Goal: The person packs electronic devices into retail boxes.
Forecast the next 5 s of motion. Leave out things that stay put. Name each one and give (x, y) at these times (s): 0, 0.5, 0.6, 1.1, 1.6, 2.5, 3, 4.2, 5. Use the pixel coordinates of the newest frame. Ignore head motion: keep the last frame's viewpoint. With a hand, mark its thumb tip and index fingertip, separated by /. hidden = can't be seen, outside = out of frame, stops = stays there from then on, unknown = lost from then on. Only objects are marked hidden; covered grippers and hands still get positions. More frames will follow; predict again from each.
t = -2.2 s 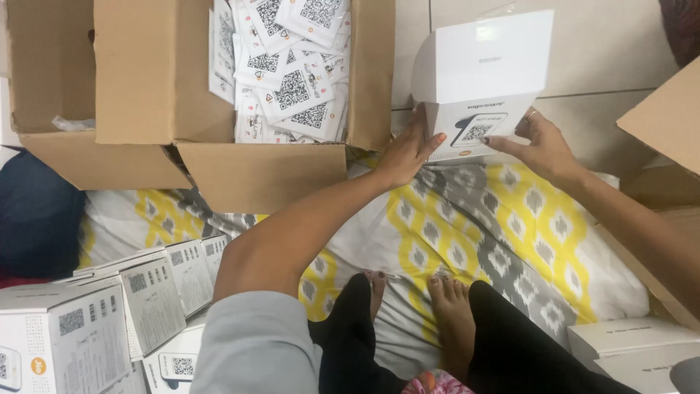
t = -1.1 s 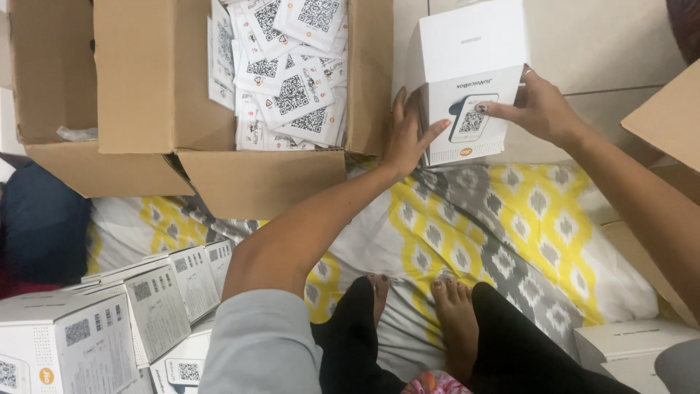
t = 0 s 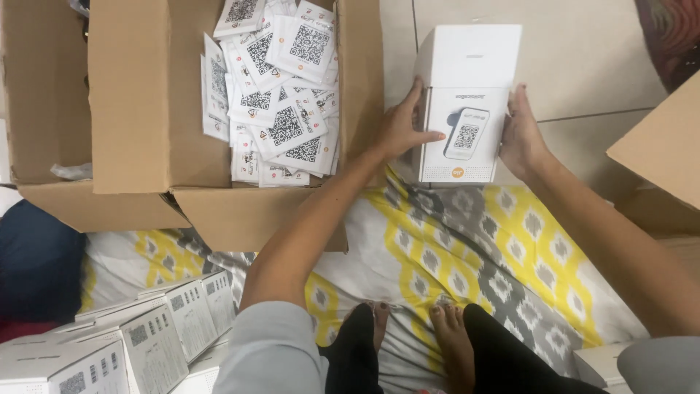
white JioVoiceBox retail box: (465, 109) (460, 124) (460, 123) (454, 122) (454, 122) (457, 107) (449, 103) (453, 119) (446, 138)
left hand: (445, 137)/(411, 77) (441, 144)/(409, 91) (434, 136)/(410, 90) (431, 149)/(410, 93) (418, 135)/(409, 88) (424, 99)/(409, 77) (427, 72)/(424, 63) (443, 121)/(429, 72) (426, 104)/(428, 93)
right hand: (518, 91)/(494, 90) (527, 101)/(508, 86) (533, 101)/(512, 83) (533, 128)/(513, 74) (505, 96)/(492, 82) (473, 126)/(491, 76) (479, 99)/(491, 80) (463, 94)/(467, 91) (472, 106)/(470, 107)

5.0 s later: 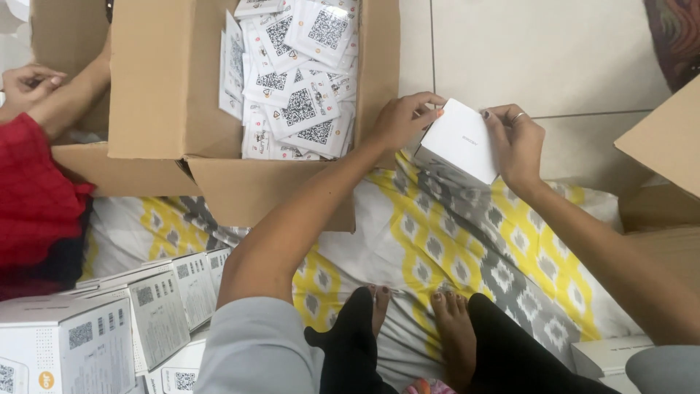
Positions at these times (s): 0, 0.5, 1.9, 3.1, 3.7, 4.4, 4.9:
white JioVoiceBox retail box: (459, 144) (456, 146) (469, 163) (467, 162) (469, 162) (465, 156) (454, 157)
left hand: (441, 110)/(442, 99) (508, 20)/(499, 14) (472, 97)/(459, 108) (475, 96)/(460, 106) (475, 93)/(460, 106) (454, 97)/(439, 108) (453, 102)/(437, 111)
right hand: (487, 115)/(485, 115) (486, 116)/(488, 119) (484, 138)/(478, 133) (489, 142)/(489, 149) (503, 141)/(503, 146) (503, 133)/(502, 114) (466, 142)/(467, 124)

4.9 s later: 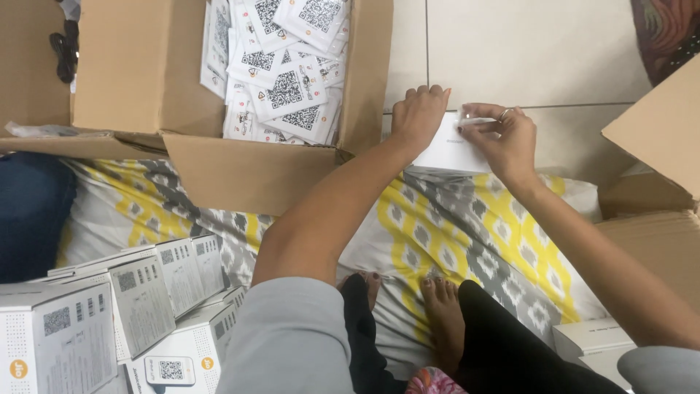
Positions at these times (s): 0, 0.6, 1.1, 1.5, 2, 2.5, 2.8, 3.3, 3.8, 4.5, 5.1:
left hand: (449, 93)/(433, 102) (448, 95)/(431, 104) (452, 109)/(442, 106) (448, 108)/(442, 108) (448, 106)/(436, 109) (451, 105)/(437, 109) (450, 105)/(437, 110) (450, 109)/(442, 106) (436, 130)/(462, 110) (459, 122)/(456, 112) (453, 132)/(453, 113)
right hand: (464, 130)/(465, 112) (463, 119)/(472, 101) (471, 117)/(472, 113) (464, 112)/(468, 110) (466, 113)/(471, 108) (471, 112)/(475, 108) (468, 116)/(472, 111) (464, 116)/(471, 111) (474, 113)/(477, 111) (484, 120)/(477, 114) (455, 155)/(471, 117)

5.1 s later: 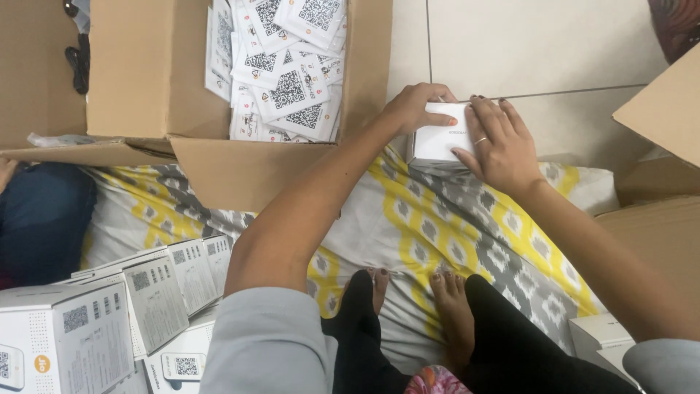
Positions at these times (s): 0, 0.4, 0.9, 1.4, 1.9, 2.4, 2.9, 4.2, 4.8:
white JioVoiceBox retail box: (448, 136) (452, 133) (453, 111) (477, 122) outside outside outside hidden hidden
left hand: (453, 125)/(453, 106) (453, 125)/(451, 93) (454, 129)/(449, 67) (422, 99)/(431, 97) (617, 157)/(619, 165) outside outside outside outside
right hand: (455, 149)/(469, 109) (449, 165)/(488, 99) (472, 130)/(512, 82) (505, 131)/(483, 130) (623, 306)/(611, 273) outside outside outside outside

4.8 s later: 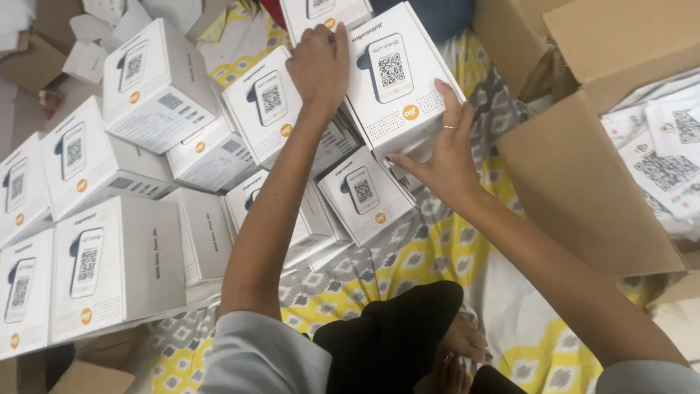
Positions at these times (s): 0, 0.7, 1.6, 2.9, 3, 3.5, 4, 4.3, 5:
white JioVoiceBox retail box: (394, 79) outside outside outside outside outside outside outside outside
left hand: (344, 28)/(335, 43) outside outside outside outside outside outside outside (657, 329)/(694, 342)
right hand: (392, 158)/(447, 79) outside outside outside outside outside outside outside unknown

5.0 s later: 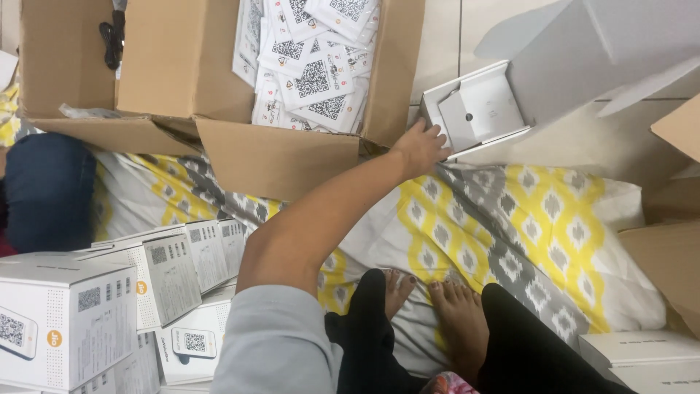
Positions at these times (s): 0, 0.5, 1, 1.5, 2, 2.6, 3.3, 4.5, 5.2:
white JioVoiceBox retail box: (479, 112) (470, 114) (465, 113) (470, 115) (479, 118) (484, 205) stops
plastic-wrapped QR speaker device: hidden hidden hidden hidden hidden outside outside outside (572, 174)
left hand: (431, 170)/(449, 151) (463, 171)/(428, 140) (454, 171)/(444, 145) (440, 151)/(458, 114) (488, 125)/(480, 91) outside outside outside (555, 148)/(538, 137)

